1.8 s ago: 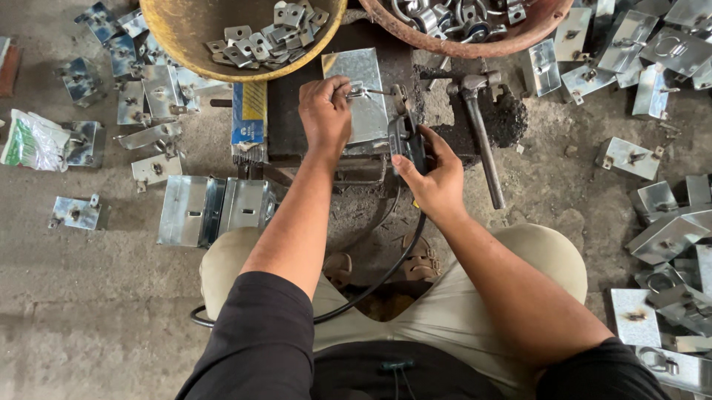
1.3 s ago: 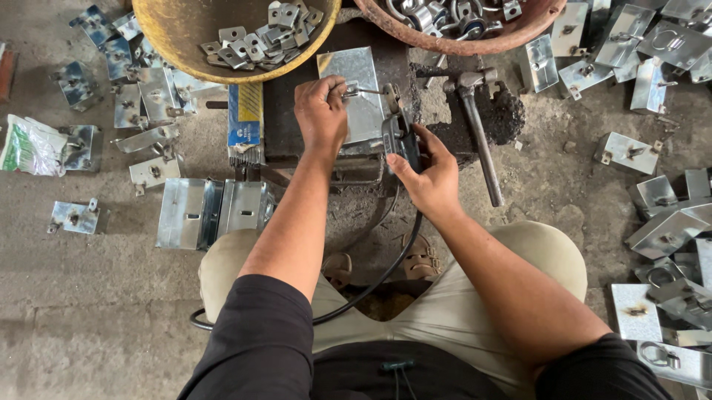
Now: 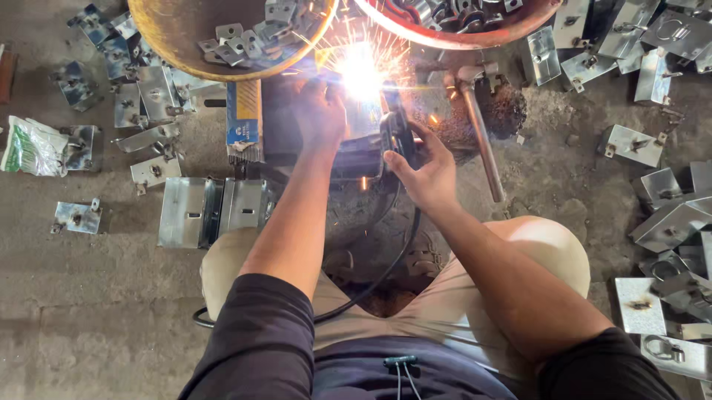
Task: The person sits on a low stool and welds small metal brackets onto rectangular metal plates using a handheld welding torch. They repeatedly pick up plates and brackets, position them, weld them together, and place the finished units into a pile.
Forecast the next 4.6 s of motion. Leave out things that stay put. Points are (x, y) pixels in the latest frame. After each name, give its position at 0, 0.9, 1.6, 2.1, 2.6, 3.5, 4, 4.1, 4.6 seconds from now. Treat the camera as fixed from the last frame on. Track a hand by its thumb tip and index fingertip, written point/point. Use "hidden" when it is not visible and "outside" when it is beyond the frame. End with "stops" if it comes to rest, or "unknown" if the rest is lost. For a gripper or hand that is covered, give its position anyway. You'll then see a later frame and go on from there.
black welding torch with cable: (397, 133) (395, 135) (473, 126) (570, 140) (555, 141) (507, 117) (493, 149) (490, 151) (656, 217)
rectangular metal plate with ring: (350, 93) (351, 91) (359, 93) (335, 72) (329, 75) (351, 50) (371, 91) (373, 93) (376, 109)
left hand: (335, 85)/(328, 77) (330, 83)/(327, 78) (344, 83)/(342, 80) (364, 69)/(353, 62) (365, 87)/(348, 75) (307, 124)/(379, 105) (325, 150)/(405, 144) (324, 153)/(403, 145) (319, 159)/(395, 158)
right hand: (388, 155)/(408, 121) (383, 158)/(409, 116) (456, 144)/(474, 122) (534, 145)/(559, 126) (516, 142)/(548, 125) (483, 138)/(518, 123) (494, 155)/(512, 133) (490, 156)/(508, 133) (695, 198)/(651, 190)

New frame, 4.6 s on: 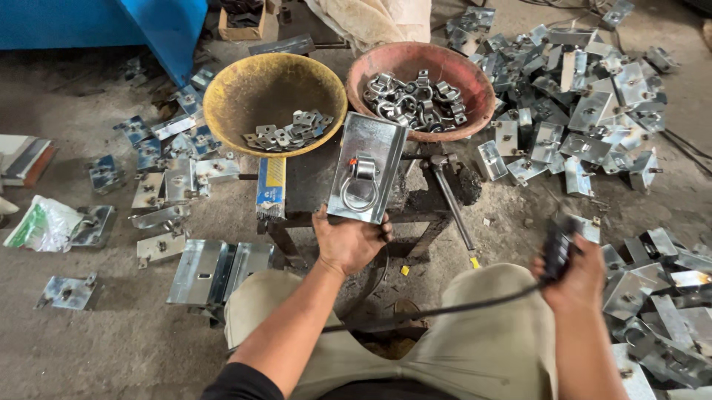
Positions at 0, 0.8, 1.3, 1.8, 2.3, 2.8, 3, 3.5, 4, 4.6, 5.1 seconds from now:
black welding torch with cable: (558, 247) (581, 331) stops
rectangular metal plate with ring: (367, 169) (409, 234) (407, 206) (352, 159) (349, 158) (351, 157) (346, 155) (338, 153) (348, 179) stops
metal-handled hammer: (448, 196) (448, 196) (448, 196) (442, 181) (433, 174) (433, 164) (405, 163) (410, 190) (447, 193) (439, 190) (437, 191)
left hand: (324, 202)/(379, 205) (357, 250)/(410, 261) (390, 240)/(383, 223) (349, 186)/(350, 183) (346, 187)/(348, 183) (346, 187)/(349, 183) (340, 187)/(341, 186) (341, 183)/(341, 178) (353, 204)/(362, 193) stops
right hand: (580, 238)/(555, 237) (490, 236)/(485, 218) (418, 209)/(437, 212) (443, 203)/(460, 188) (436, 207)/(442, 209) (432, 202)/(440, 185) (419, 205)/(429, 181) (416, 226)/(420, 211) (462, 229)/(462, 208) (453, 227)/(460, 208) (452, 228)/(454, 212)

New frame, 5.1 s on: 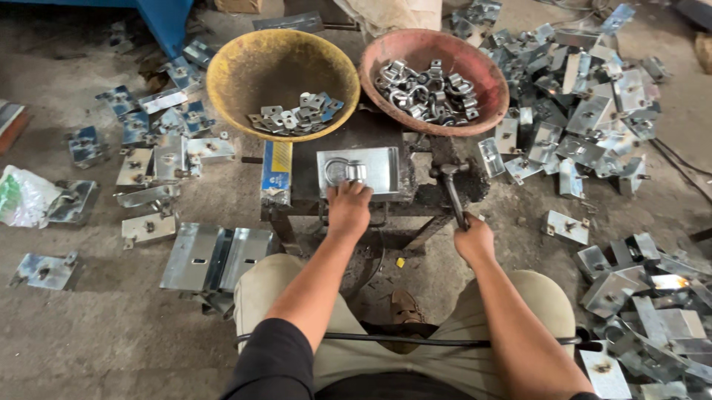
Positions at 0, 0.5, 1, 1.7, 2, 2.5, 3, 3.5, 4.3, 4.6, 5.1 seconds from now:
black welding torch with cable: (589, 343) (589, 343) (589, 343) (589, 343) (589, 343) (582, 355) (581, 338) (538, 205) (388, 190) stops
rectangular metal plate with ring: (358, 171) (367, 152) (356, 155) (357, 168) (355, 172) (357, 176) (350, 172) stops
metal-handled hammer: (452, 192) (531, 138) (433, 203) (449, 189) (446, 198) stops
left hand: (362, 200)/(368, 193) (360, 184)/(360, 185) (346, 183)/(348, 178) (364, 197)/(369, 187) (361, 202)/(365, 192) (364, 197)/(370, 190) (354, 201)/(358, 215) (338, 221)/(326, 207) (326, 223)/(314, 203) stops
right hand: (461, 229)/(463, 212) (497, 211)/(503, 204) (441, 239)/(447, 218) (452, 225)/(460, 210) (473, 224)/(489, 210) (585, 326)/(613, 339) (582, 330)/(572, 323) (560, 196)/(533, 189) (382, 212)/(390, 200) (387, 208)/(391, 198) (383, 213)/(388, 199)

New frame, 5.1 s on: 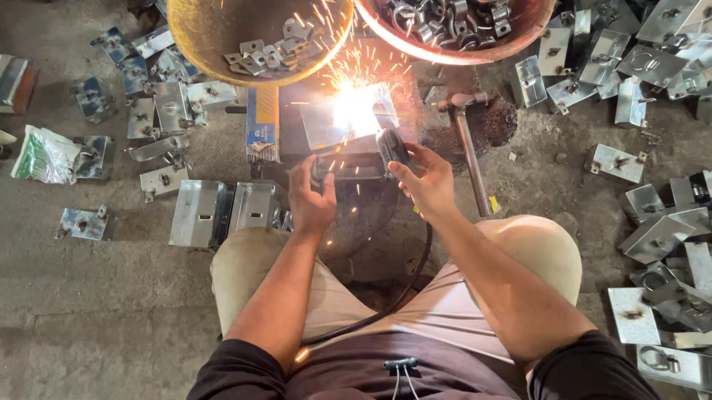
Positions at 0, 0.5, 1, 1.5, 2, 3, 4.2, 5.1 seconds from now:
black welding torch with cable: (393, 148) (396, 147) (397, 146) (397, 147) (426, 127) (342, 166) stops
left hand: (329, 176)/(315, 154) (331, 175)/(316, 157) (331, 175)/(317, 158) (343, 178)/(336, 161) (401, 233)/(400, 217) (411, 243)/(409, 216) stops
right hand: (392, 165)/(400, 146) (401, 160)/(405, 143) (398, 162)/(403, 144) (396, 163)/(402, 145) (442, 148)/(437, 118) (378, 188)/(374, 162) stops

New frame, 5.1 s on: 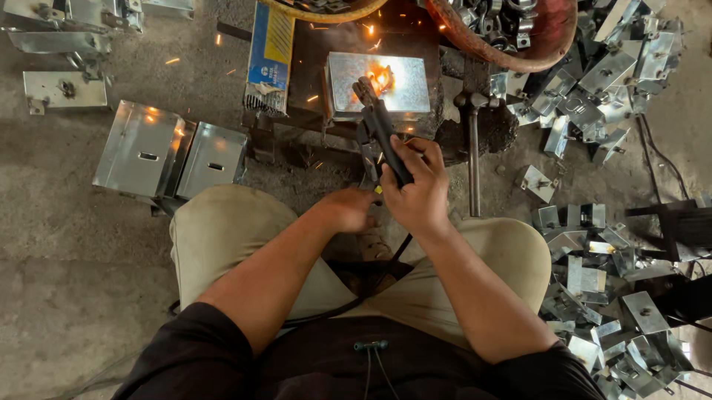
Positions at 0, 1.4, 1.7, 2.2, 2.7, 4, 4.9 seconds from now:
black welding torch with cable: (382, 131) (379, 130) (387, 131) (391, 129) (394, 129) (529, 291) (574, 264)
rectangular metal plate with ring: (378, 84) (378, 84) (378, 84) (378, 84) (378, 84) (383, 81) (390, 93)
left hand: (373, 227)/(375, 200) (375, 226)/(376, 202) (373, 226)/(375, 200) (377, 224)/(377, 198) (375, 224)/(378, 199) (336, 119)/(342, 28) (357, 58)/(351, 15)
right hand: (388, 168)/(395, 140) (388, 164)/(393, 137) (392, 164)/(398, 136) (393, 161)/(400, 132) (395, 160)/(404, 130) (541, 293)/(522, 286) (595, 258)/(568, 238)

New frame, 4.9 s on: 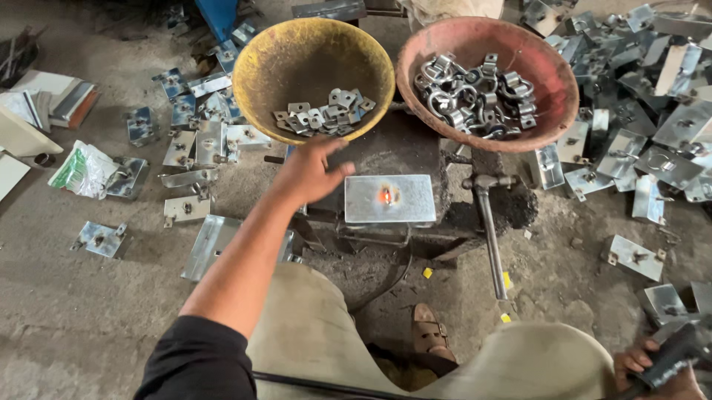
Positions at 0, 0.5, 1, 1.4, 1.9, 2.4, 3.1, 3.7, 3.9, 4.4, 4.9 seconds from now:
black welding torch with cable: (673, 356) (545, 270) (539, 257) (520, 265) (519, 271) (513, 270) (510, 267) (510, 252) (456, 235) (383, 241) (379, 243)
small metal bracket with hole: hidden hidden hidden (324, 95) (333, 189) (326, 169) (341, 198) (339, 194) (345, 199) (347, 211) (350, 211)
left hand: (351, 172)/(344, 142) (341, 92)/(329, 92) (343, 87)/(343, 84) (326, 101)/(318, 101) (318, 190)/(315, 190) (321, 186)/(321, 186) (336, 208)/(338, 212) (335, 208)/(337, 207) (339, 210)/(344, 211) (344, 218)/(347, 229) (345, 218)/(347, 230)
right hand: (697, 346)/(660, 317) (577, 284)/(536, 264) (570, 265)/(531, 252) (542, 270)/(511, 266) (537, 275)/(508, 271) (526, 272)/(504, 272) (516, 269)/(513, 254) (509, 257)/(508, 238) (456, 244)/(467, 213) (368, 270)/(398, 233) (364, 271)/(394, 233)

